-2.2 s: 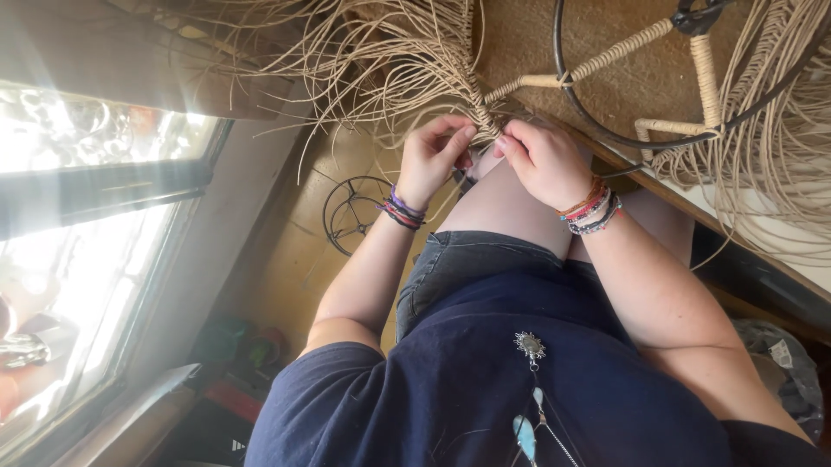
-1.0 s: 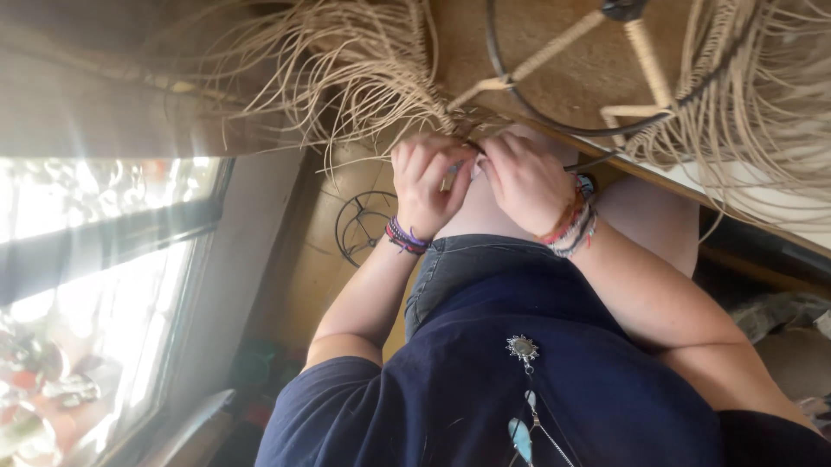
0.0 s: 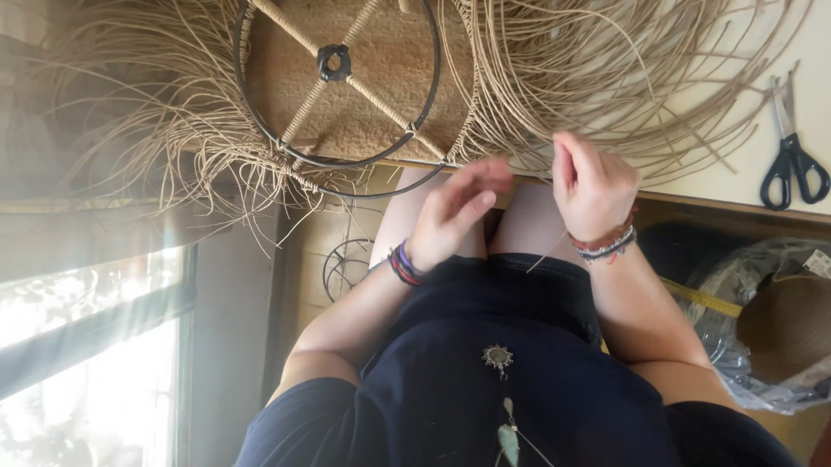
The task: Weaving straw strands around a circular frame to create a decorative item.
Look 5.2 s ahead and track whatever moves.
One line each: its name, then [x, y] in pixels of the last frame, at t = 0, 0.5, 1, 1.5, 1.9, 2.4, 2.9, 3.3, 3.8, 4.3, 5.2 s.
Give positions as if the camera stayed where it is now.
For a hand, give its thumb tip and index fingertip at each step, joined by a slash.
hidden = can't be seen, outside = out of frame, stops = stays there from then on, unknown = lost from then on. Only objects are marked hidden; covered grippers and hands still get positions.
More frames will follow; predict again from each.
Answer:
tan straw strand: [556, 140] [525, 240] [508, 267] [451, 297] [455, 307] [400, 229] [417, 248] [398, 178] [405, 201] [424, 201] [412, 200]
left hand: [493, 195]/[505, 166] [415, 157]/[447, 173] [337, 220]/[351, 236] [432, 198]/[455, 180] [370, 178]/[403, 182] [265, 159]/[270, 160] [294, 205]/[330, 194] [380, 194]/[379, 180] [431, 262]/[431, 248] [416, 171]/[393, 132] [395, 252]/[362, 211]
right hand: [565, 143]/[559, 134] [654, 161]/[670, 166] [661, 193]/[644, 194] [488, 232]/[474, 233] [482, 239]/[467, 241] [465, 256]/[471, 270] [459, 239]/[449, 238] [391, 175]/[388, 168] [423, 228]/[404, 212] [428, 201]/[428, 198] [420, 209]/[411, 216]

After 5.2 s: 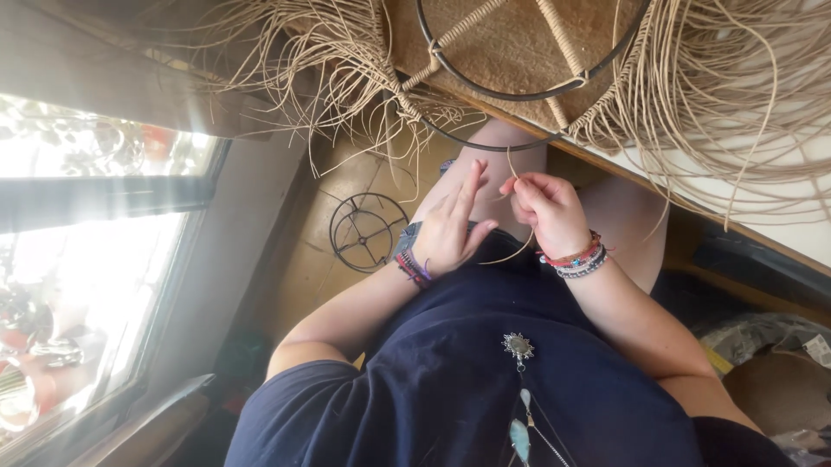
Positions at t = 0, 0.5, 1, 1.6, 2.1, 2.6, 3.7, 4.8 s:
tan straw strand: [512, 169] [506, 160] [499, 149] [487, 157] [421, 137] [416, 128] hidden hidden
tan straw strand: hidden hidden hidden hidden hidden hidden [597, 258] [582, 280]
left hand: [494, 218]/[478, 163] [455, 84]/[460, 129] [419, 65]/[433, 104] [445, 165]/[442, 206] [416, 156]/[410, 174] [403, 153]/[401, 175] [521, 149]/[526, 193] [422, 257]/[450, 267]
right hand: [518, 181]/[503, 185] [516, 171]/[518, 180] [511, 179]/[518, 197] [497, 149]/[492, 127] [486, 152]/[494, 145] [673, 96]/[682, 97] [755, 218]/[784, 221] [684, 236]/[656, 242]

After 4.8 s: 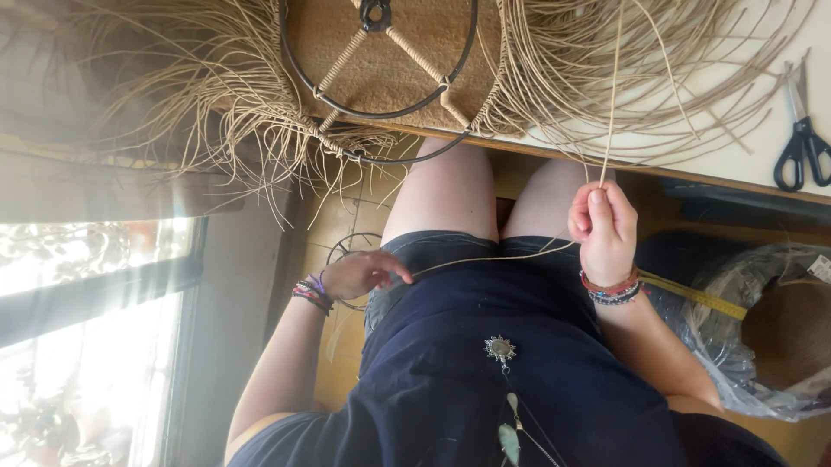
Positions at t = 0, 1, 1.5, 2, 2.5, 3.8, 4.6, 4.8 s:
tan straw strand: [526, 256] [498, 270] [499, 221] [502, 216] [440, 184] [446, 162] [443, 163] [491, 183]
left hand: [382, 274]/[411, 277] [471, 153]/[502, 158] [489, 171]/[518, 158] [487, 170]/[515, 168] [365, 121]/[376, 120] [412, 180]/[402, 150] [478, 209]/[483, 202] [485, 171]/[491, 163]
right hand: [596, 189]/[576, 202] [542, 213]/[521, 213] [508, 221]/[500, 224] [512, 218]/[497, 222] [487, 235]/[486, 245] [455, 160]/[451, 159] [462, 195]/[447, 170] [472, 182]/[483, 183]

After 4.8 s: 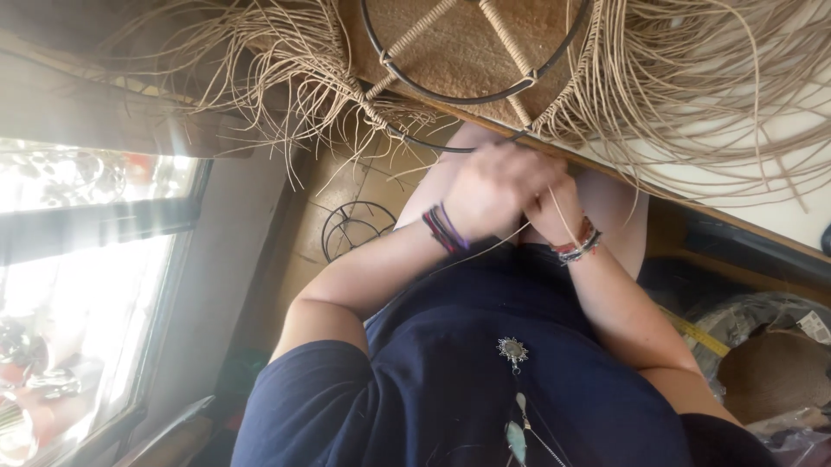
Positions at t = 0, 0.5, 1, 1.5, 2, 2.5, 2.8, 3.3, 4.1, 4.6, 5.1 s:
tan straw strand: [545, 192] [506, 175] [479, 168] [483, 162] [472, 161] [472, 154] [460, 153] [432, 164] [394, 144] hidden hidden
tan straw strand: hidden hidden hidden hidden hidden hidden hidden hidden hidden [647, 118] [585, 179]
left hand: [551, 182]/[558, 175] [501, 151]/[502, 101] [448, 267]/[438, 262] [465, 199]/[459, 157] [420, 89]/[419, 130] [391, 73]/[401, 111] [449, 176]/[455, 214] [431, 181]/[411, 214] [400, 156]/[388, 176] [520, 208]/[500, 217] [532, 119]/[554, 111]
right hand: [519, 184]/[530, 187] [503, 181]/[496, 187] [486, 184]/[472, 183] [488, 180]/[477, 177] [485, 174]/[498, 190] [486, 185]/[498, 200] [469, 207]/[471, 207] [450, 155]/[468, 148] [624, 104]/[632, 100] [650, 116]/[652, 110] [635, 177]/[638, 153]

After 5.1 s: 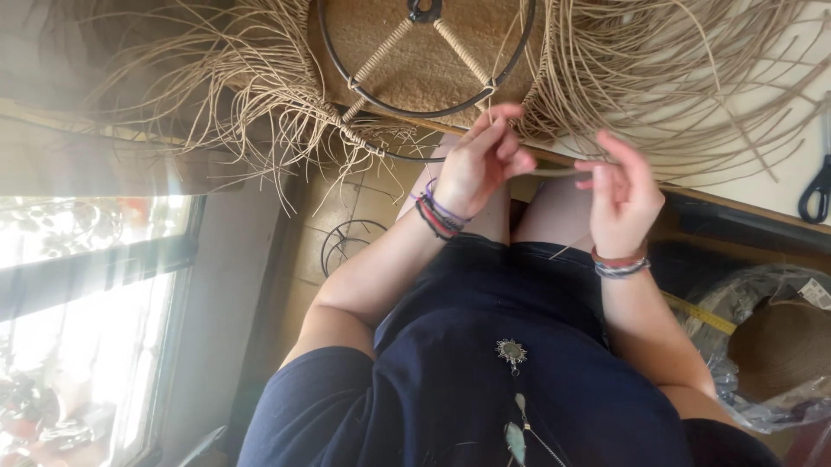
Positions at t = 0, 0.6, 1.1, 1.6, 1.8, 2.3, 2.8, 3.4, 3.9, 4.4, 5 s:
tan straw strand: [556, 171] [527, 265] [518, 231] [495, 255] [501, 256] [481, 258] [446, 199] [457, 204] [475, 188] [470, 174] [473, 176]
left hand: [500, 120]/[519, 111] [462, 185]/[467, 208] [512, 244]/[511, 258] [488, 205]/[521, 162] [463, 159]/[494, 162] [441, 158]/[478, 188] [301, 117]/[323, 130] [347, 151]/[373, 164] [451, 185]/[435, 148] [485, 224]/[486, 232] [414, 128]/[442, 125]
right hand: [600, 164]/[600, 141] [604, 194]/[584, 202] [550, 186]/[535, 190] [493, 240]/[489, 247] [503, 232]/[488, 234] [499, 213]/[489, 214] [509, 240]/[504, 246] [532, 221]/[519, 223] [456, 147]/[457, 142] [482, 191]/[465, 183] [478, 183]/[475, 186]

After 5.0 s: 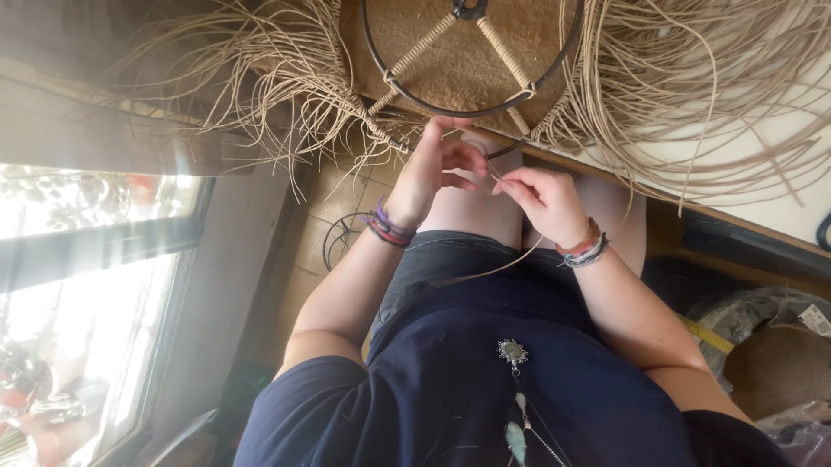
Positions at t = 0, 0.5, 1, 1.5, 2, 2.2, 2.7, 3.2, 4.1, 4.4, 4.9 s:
tan straw strand: [497, 176] [480, 176] [471, 183] [468, 161] [463, 167] [460, 168] [408, 159] [385, 146] hidden hidden hidden
tan straw strand: hidden hidden hidden hidden hidden hidden hidden hidden [560, 179] [546, 247] [510, 292]
left hand: [443, 122]/[470, 122] [429, 250]/[431, 245] [422, 125]/[431, 166] [377, 82]/[392, 119] [400, 185]/[419, 222] [396, 175]/[412, 214] [393, 184]/[375, 202] [387, 173]/[381, 186] [530, 146]/[558, 107] [479, 170]/[494, 189] [377, 139]/[405, 146]
right hand: [501, 184]/[497, 186] [492, 182]/[480, 187] [479, 182]/[477, 185] [482, 194]/[498, 204] [454, 214]/[455, 215] [474, 180]/[472, 169] [431, 160]/[467, 158] [594, 86]/[606, 86] [582, 195]/[575, 182] [665, 196]/[680, 186] [604, 222]/[590, 232]

